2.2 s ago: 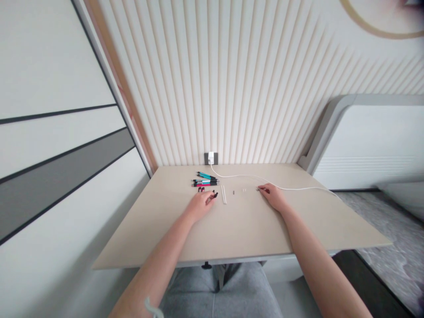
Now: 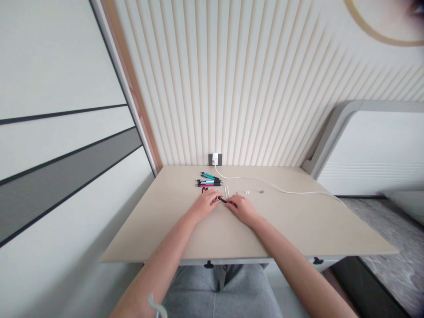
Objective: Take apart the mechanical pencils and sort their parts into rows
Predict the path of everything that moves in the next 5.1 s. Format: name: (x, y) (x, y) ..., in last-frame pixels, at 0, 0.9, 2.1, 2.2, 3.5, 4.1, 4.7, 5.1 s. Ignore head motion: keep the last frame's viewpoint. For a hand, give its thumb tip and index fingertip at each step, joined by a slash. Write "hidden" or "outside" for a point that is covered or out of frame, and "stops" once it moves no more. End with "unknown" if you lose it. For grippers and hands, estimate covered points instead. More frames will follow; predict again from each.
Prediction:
black pencil grip section: (223, 201) (218, 195) stops
right hand: (226, 204)/(224, 205) (241, 195)/(239, 194) (238, 198)/(234, 198) (239, 199)/(234, 198) (237, 197)/(234, 197) (237, 195)/(235, 195) (238, 196)/(234, 194) (232, 202)/(227, 201)

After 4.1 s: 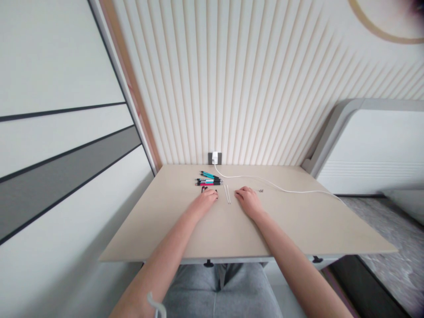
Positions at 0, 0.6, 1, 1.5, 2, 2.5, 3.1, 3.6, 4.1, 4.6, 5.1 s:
left hand: (218, 199)/(220, 201) (218, 198)/(220, 201) (218, 199)/(221, 200) (209, 198)/(212, 193) (211, 201)/(210, 199) (211, 203)/(210, 199) (218, 205)/(221, 198) (217, 203)/(221, 200) (217, 202)/(220, 202) stops
right hand: (237, 194)/(235, 194) (238, 195)/(234, 193) (232, 202)/(226, 200) (232, 203)/(226, 201) (233, 206)/(227, 204) stops

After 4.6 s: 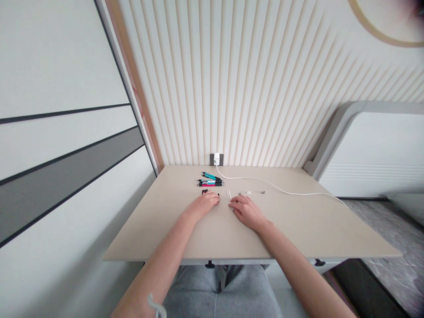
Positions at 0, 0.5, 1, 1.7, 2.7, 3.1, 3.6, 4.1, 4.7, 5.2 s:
pink mechanical pencil with black grip: (211, 185) (211, 185) (211, 185) (211, 186) (226, 190) (226, 192) stops
silver cone pencil tip: hidden hidden hidden (223, 185) (241, 192) (241, 195) (244, 192) (244, 192) hidden hidden
left hand: (219, 204)/(221, 205) (218, 204)/(220, 205) (219, 203)/(221, 202) (199, 189)/(203, 188) (211, 190)/(214, 189) (212, 192)/(215, 189) (217, 199)/(217, 192) stops
right hand: (235, 209)/(229, 208) (234, 209)/(229, 209) (235, 209)/(229, 210) (236, 207)/(229, 205) (245, 193)/(241, 192) (242, 196)/(239, 201) (244, 194)/(239, 194) (245, 193)/(239, 193) (243, 193)/(243, 206) (244, 194)/(244, 203)

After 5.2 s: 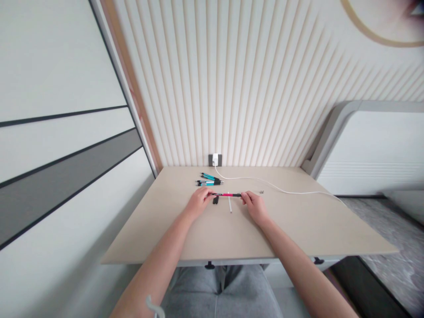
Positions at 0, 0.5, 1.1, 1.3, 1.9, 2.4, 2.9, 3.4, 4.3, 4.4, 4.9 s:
silver cone pencil tip: hidden (241, 193) (241, 194) (241, 194) (241, 194) (241, 192) (259, 186) (270, 190) (265, 191) stops
right hand: (243, 193)/(243, 203) (242, 193)/(239, 194) (243, 193)/(242, 201) (241, 195)/(240, 194) (243, 193)/(237, 196) (242, 193)/(239, 191) (258, 188)/(257, 185) (269, 191)/(267, 190) (268, 194)/(264, 188) (268, 194)/(264, 188) (249, 193)/(245, 189)

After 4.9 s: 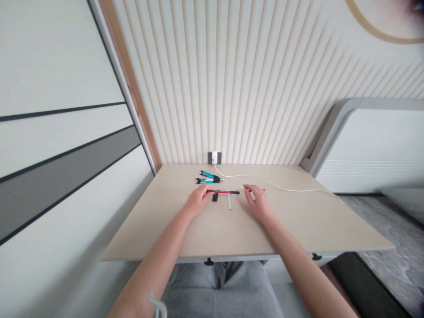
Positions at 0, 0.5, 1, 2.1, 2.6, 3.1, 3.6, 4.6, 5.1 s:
left hand: (213, 193)/(213, 193) (215, 195)/(216, 195) (214, 195)/(215, 195) (217, 198)/(217, 202) (215, 195)/(217, 193) (217, 197)/(217, 201) (218, 198)/(219, 197) (208, 191)/(209, 193) (211, 194)/(214, 191)
right hand: (248, 191)/(244, 187) (240, 195)/(238, 201) (240, 196)/(237, 196) (239, 197)/(236, 198) (239, 197)/(234, 198) (239, 198)/(236, 200) (239, 196)/(241, 207) (228, 190)/(226, 196) (230, 192)/(234, 206)

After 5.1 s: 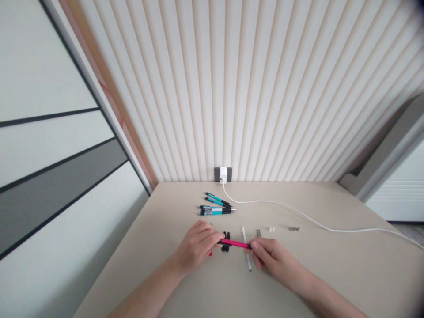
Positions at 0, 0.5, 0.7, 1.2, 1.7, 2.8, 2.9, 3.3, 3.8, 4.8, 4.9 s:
pink mechanical pencil with black grip: (235, 244) (239, 239) (241, 237) (238, 238) (237, 243) (241, 241) (239, 239) (237, 245) (238, 250) (238, 239) (237, 239)
left hand: (221, 246)/(225, 239) (222, 242)/(225, 239) (219, 237)/(226, 231) (222, 241)/(225, 232) (222, 244)/(227, 242) (226, 242)/(229, 242) (227, 244)/(229, 239) (221, 248)/(228, 243) (236, 251)/(230, 253) (225, 243)/(227, 238) (224, 242)/(226, 237)
right hand: (252, 243)/(257, 267) (257, 247)/(248, 242) (258, 244)/(249, 239) (255, 243)/(251, 252) (257, 250)/(250, 246) (262, 244)/(254, 243) (262, 244)/(252, 241) (258, 240)/(250, 256) (250, 246)/(255, 270) (255, 240)/(251, 232) (256, 239)/(249, 236)

